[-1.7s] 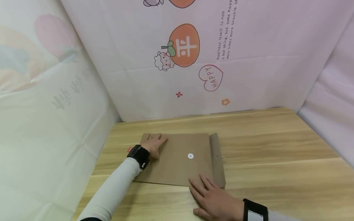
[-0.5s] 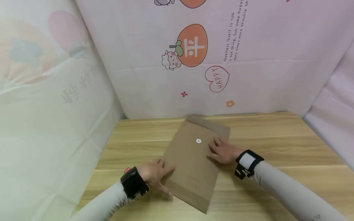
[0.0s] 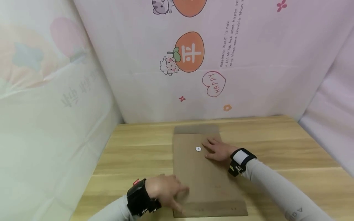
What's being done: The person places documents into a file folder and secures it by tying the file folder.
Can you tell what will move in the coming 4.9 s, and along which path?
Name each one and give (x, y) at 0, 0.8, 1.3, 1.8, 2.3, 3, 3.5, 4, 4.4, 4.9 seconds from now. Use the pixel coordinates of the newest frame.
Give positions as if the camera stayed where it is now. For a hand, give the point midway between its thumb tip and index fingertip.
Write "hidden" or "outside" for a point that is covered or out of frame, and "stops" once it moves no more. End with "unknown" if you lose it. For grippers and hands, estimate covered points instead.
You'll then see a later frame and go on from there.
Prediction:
left hand: (190, 199) (200, 149) (201, 150) (201, 150) (202, 150) (195, 148) (196, 148) stops
right hand: (207, 149) (204, 147) (209, 141) (210, 129) (200, 144) (210, 138) (212, 128) (213, 131) (213, 139) (212, 142)

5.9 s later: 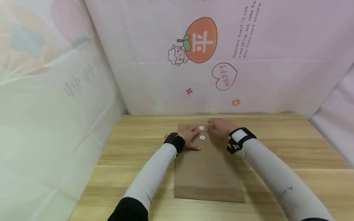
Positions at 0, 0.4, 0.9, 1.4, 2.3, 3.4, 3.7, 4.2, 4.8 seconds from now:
right hand: (213, 129) (213, 136) (218, 149) (223, 168) (210, 139) (213, 141) (214, 143) (214, 144) (211, 146)

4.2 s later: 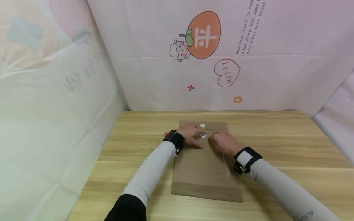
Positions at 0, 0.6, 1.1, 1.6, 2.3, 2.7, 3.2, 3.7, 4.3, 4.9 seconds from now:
brown paper file folder with string closure: (205, 154) (205, 154) (205, 154) (205, 154) (206, 155) (203, 159) (202, 160) (202, 160) (202, 160) (205, 162)
left hand: (208, 140) (208, 140) (208, 140) (207, 138) (204, 137) (202, 136) (203, 132) (201, 136) (200, 136) (203, 137)
right hand: (216, 142) (213, 143) (208, 139) (209, 140) (207, 147) (201, 137) (201, 135) (205, 135) (208, 131) (211, 132)

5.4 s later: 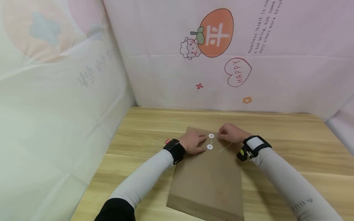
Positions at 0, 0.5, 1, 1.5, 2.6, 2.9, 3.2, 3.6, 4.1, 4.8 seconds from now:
right hand: (222, 138) (224, 137) (212, 133) (210, 133) (213, 131) (215, 130) (215, 130) (217, 132) (224, 135) (219, 144)

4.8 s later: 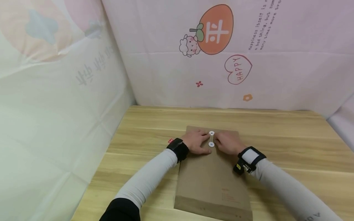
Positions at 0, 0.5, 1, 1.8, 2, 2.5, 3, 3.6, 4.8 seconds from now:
brown paper file folder with string closure: (212, 167) (212, 167) (213, 163) (213, 156) stops

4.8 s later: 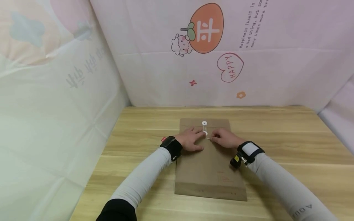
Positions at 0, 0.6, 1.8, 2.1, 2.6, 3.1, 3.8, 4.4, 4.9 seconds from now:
brown paper file folder with string closure: (208, 153) (207, 155) (207, 161) (206, 161) (206, 162) (207, 166) (208, 169) stops
left hand: (208, 141) (208, 143) (203, 146) (203, 146) (204, 147) (205, 151) (210, 139) (209, 138) (213, 137)
right hand: (215, 140) (215, 144) (206, 134) (205, 132) (207, 130) (210, 132) (213, 133) (215, 134) (216, 134)

